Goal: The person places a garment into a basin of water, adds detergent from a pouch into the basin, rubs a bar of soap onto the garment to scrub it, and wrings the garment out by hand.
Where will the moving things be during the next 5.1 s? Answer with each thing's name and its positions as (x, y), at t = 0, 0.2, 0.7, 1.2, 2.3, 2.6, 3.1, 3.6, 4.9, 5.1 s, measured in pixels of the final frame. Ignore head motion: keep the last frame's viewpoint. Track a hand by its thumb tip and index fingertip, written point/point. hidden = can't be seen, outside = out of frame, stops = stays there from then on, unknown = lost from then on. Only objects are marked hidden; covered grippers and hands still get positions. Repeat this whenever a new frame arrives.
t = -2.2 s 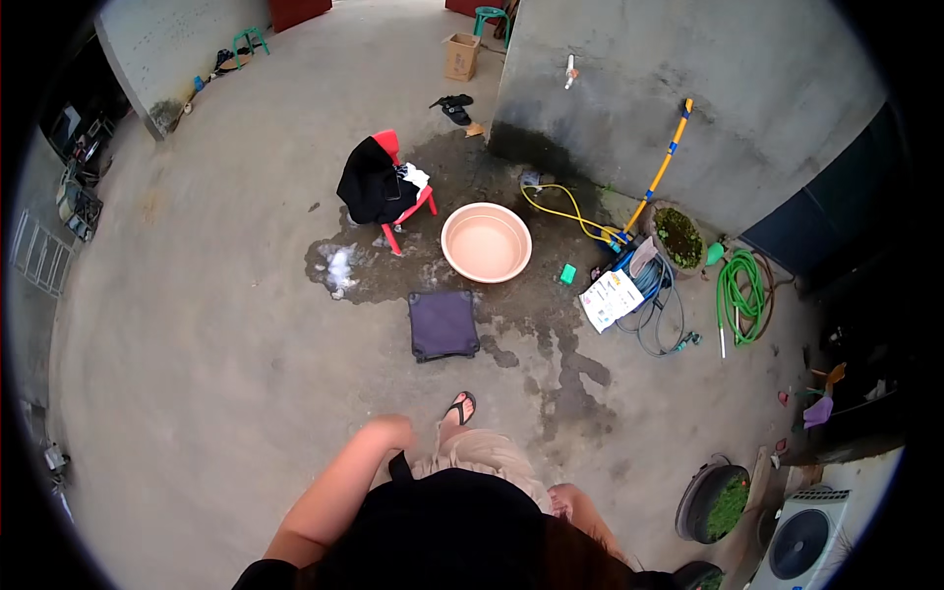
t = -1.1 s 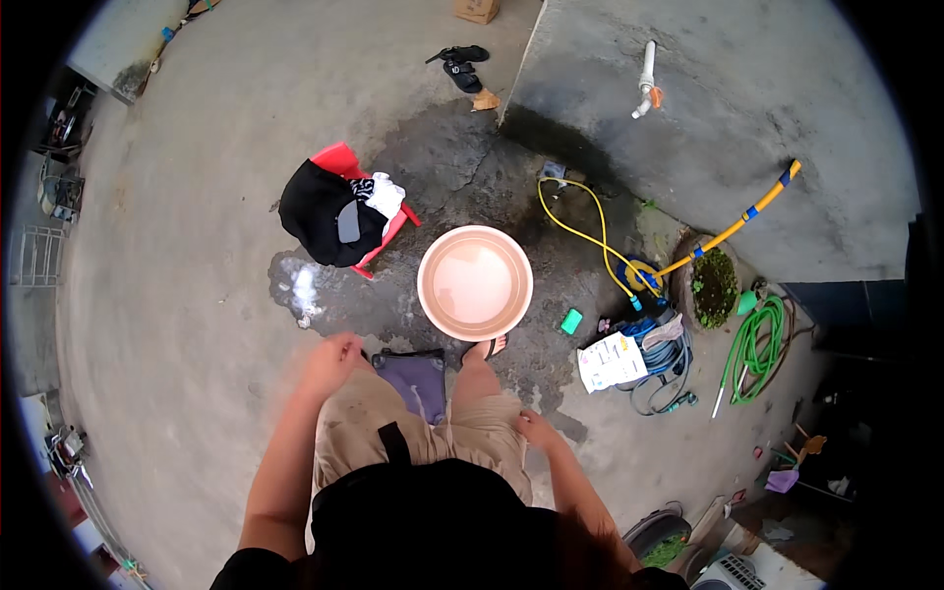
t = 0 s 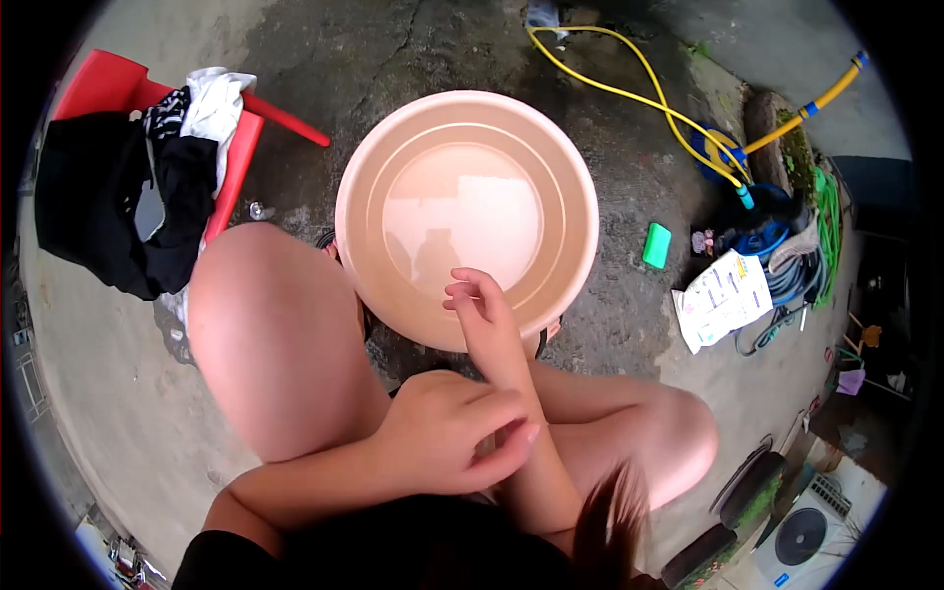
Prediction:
white garment: (215, 103) (215, 103) (215, 103) (215, 103) (184, 179) (163, 194) (150, 206) (215, 176) (428, 287) (430, 289)
smartphone: (149, 204) (149, 204) (149, 204) (149, 204) (149, 204) (149, 204) (149, 204) (150, 182) (160, 165) (159, 172)
left hand: (526, 425)/(512, 423) (509, 451)/(492, 454) (85, 348)/(109, 347) (206, 216)/(189, 183) (173, 204)/(124, 203) (163, 199)/(134, 196) (166, 190)/(127, 197) (185, 192)/(146, 179) (180, 169)/(145, 172) (182, 179)/(145, 172)
right hand: (469, 299)/(465, 284) (419, 339)/(425, 317) (333, 279)/(328, 255) (241, 147)/(224, 130) (265, 156)/(244, 161) (262, 160)/(232, 144) (269, 119)/(259, 66) unknown

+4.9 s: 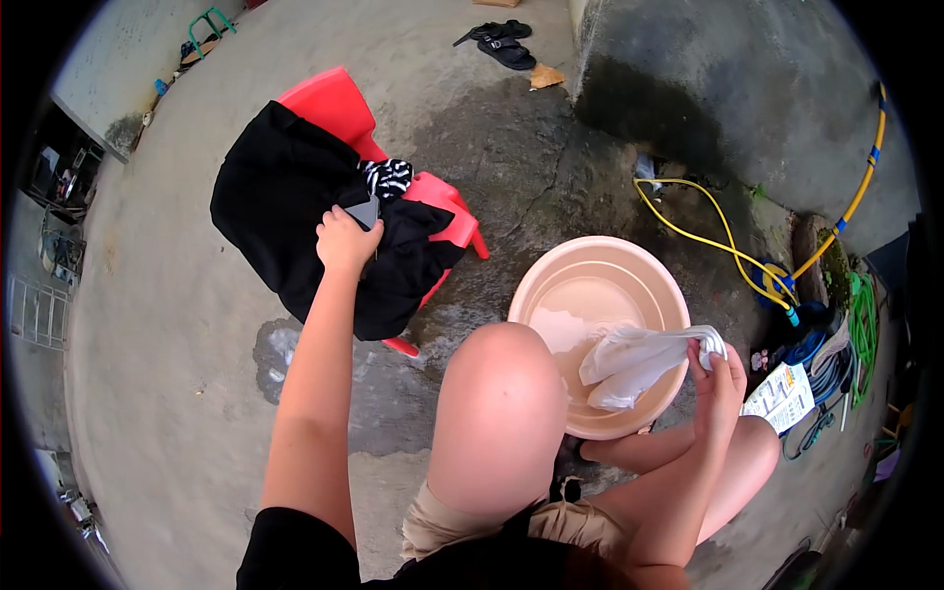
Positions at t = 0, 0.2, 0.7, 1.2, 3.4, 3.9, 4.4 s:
white garment: (642, 358) (632, 364) (618, 356) (615, 355) (607, 373) stops
smartphone: (361, 214) (365, 220) (366, 219) (372, 236) stops
left hand: (378, 227)/(334, 212) (384, 237)/(339, 212) (386, 227)/(344, 218) (384, 238)/(341, 208) (577, 563)/(576, 561) (593, 568)/(589, 564) (680, 428)/(667, 431)
right hand: (718, 357)/(712, 342) (699, 360)/(691, 348) (684, 360)/(676, 346) (675, 360)/(665, 346) unknown

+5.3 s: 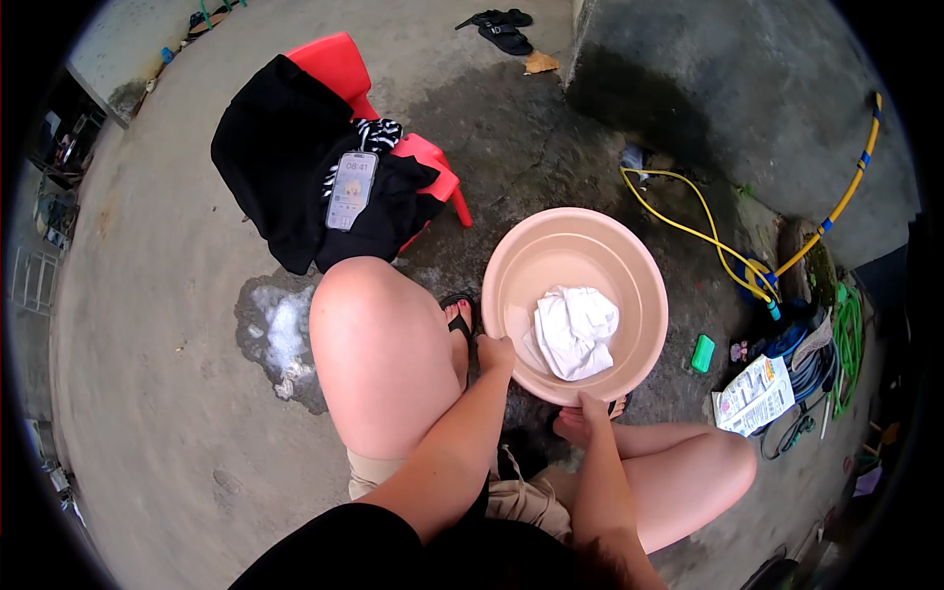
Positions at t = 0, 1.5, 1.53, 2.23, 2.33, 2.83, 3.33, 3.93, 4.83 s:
white garment: (575, 332) (559, 305) (560, 304) (639, 234) (639, 236) (565, 279) (553, 300) (601, 296) (632, 282)
pink plastic basin: (575, 305) (554, 297) stops
left hand: (504, 338)/(487, 339) (543, 353)/(536, 335) (543, 351)/(536, 334) (529, 340)/(519, 340) (532, 346)/(519, 338) (538, 354)/(530, 339) (539, 358)/(538, 338) (559, 274)/(548, 254) (596, 237)/(591, 252)
right hand: (581, 392)/(571, 404) (537, 362)/(541, 346) (541, 359)/(544, 345) (680, 217)/(668, 202) (696, 215)/(685, 201) (583, 294)/(595, 274) (525, 356)/(528, 341) (595, 299)/(590, 296) (650, 291)/(650, 281)

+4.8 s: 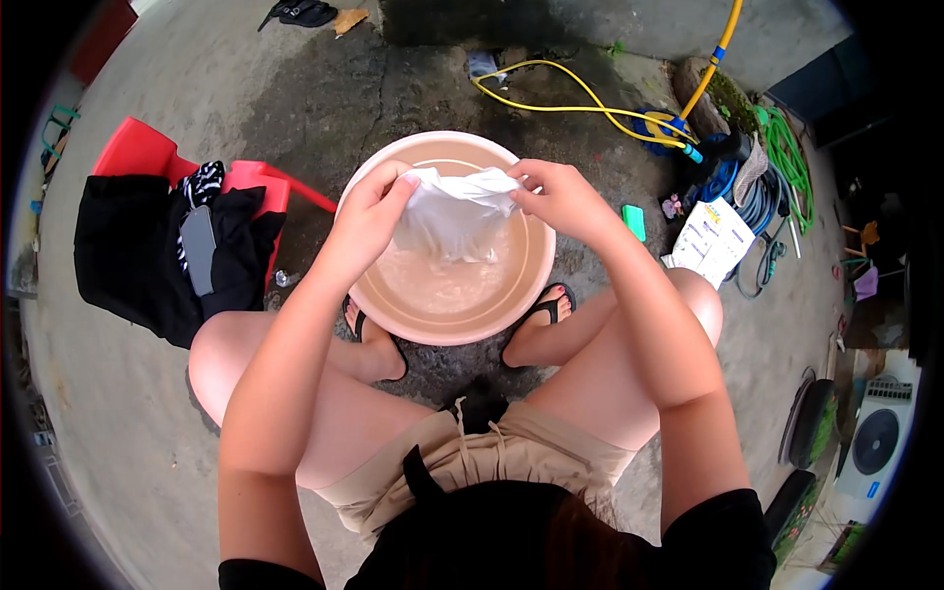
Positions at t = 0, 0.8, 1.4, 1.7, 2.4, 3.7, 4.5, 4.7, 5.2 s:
white garment: (454, 211) (433, 198) (446, 195) (439, 194) (448, 245) (455, 287) (447, 251) stops
left hand: (413, 176)/(420, 192) (384, 152)/(393, 153) (386, 150)/(394, 150) (383, 151)/(390, 149) (411, 232)/(415, 237) (409, 301)/(406, 301) (420, 281)/(408, 270) (419, 292)/(410, 279) (455, 274)/(447, 263)
right hand: (514, 197)/(513, 185) (503, 181)/(502, 180) (520, 154)/(501, 147) (519, 154)/(503, 144) (519, 241)/(502, 231) (524, 293)/(518, 292) (613, 203)/(603, 183) (710, 199)/(703, 189) (699, 279)/(704, 283)

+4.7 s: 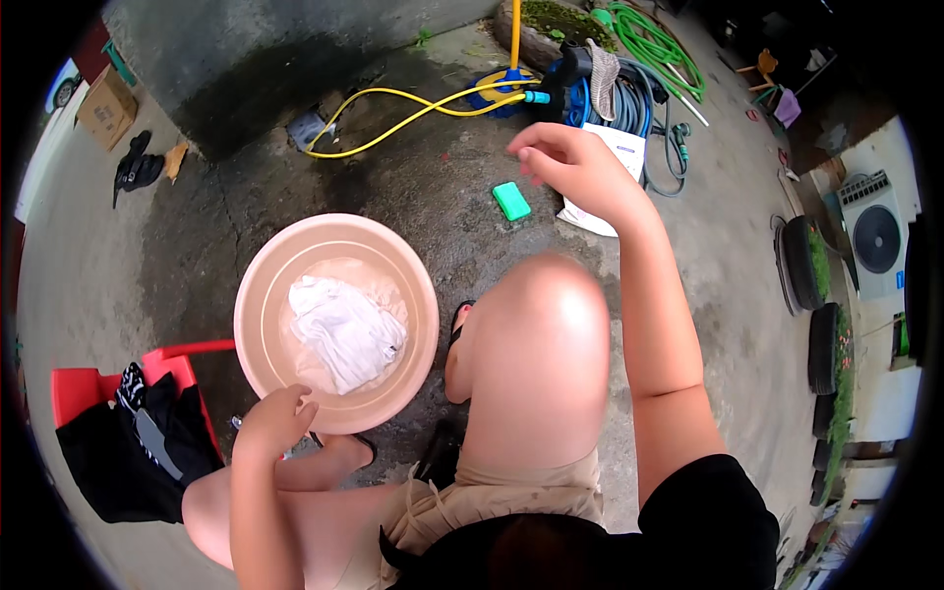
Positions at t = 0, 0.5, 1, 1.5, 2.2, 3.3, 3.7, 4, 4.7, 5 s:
white detergent pouch: (611, 171) (611, 171) (602, 180) (619, 150) (314, 195) (241, 225) (237, 223) (228, 234) (222, 249) (217, 241)
left hand: (314, 406)/(306, 394) (334, 374)/(328, 364) (336, 353)/(335, 348) (331, 364)/(331, 345) (224, 341)/(212, 331) (234, 348)/(232, 338) (229, 350)/(222, 335) (226, 351)/(220, 341) (234, 343)/(231, 336) (231, 343)/(230, 336)
right hand: (528, 163)/(520, 154) (607, 217)/(616, 215) (604, 202)/(612, 204) (621, 184)/(623, 184) (403, 170)/(405, 158) (316, 162)/(321, 142) (319, 146)/(317, 149) (319, 137)/(319, 147) (264, 172)/(266, 174) (254, 177)/(257, 179)

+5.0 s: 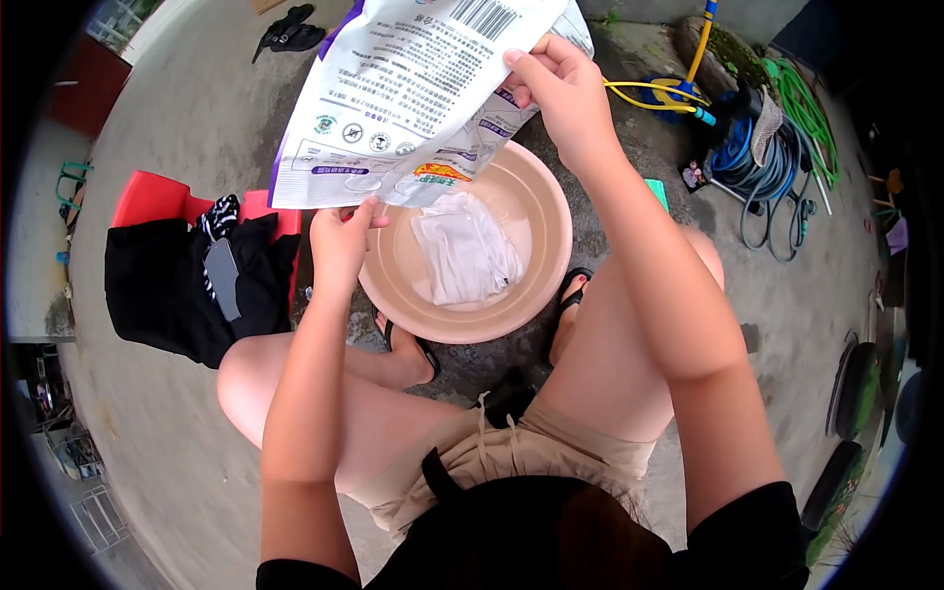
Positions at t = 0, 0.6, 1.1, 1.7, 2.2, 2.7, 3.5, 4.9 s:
white detergent pouch: (420, 96) (428, 93) (439, 85) (415, 97) (414, 100) (422, 102) (417, 106) (401, 104)
left hand: (375, 200)/(373, 194) (371, 201)/(369, 196) (381, 203)/(381, 195) (388, 213)/(386, 209) (383, 209)/(378, 210) (382, 213)/(377, 212) (377, 213)/(370, 215) (373, 212)/(369, 203)
right hand: (508, 52)/(503, 56) (504, 81)/(500, 82) (503, 90)/(500, 88) (463, 110)/(466, 103) (467, 103)/(472, 98) (467, 107)/(474, 106) (468, 98)/(472, 89) (450, 97)/(457, 98)

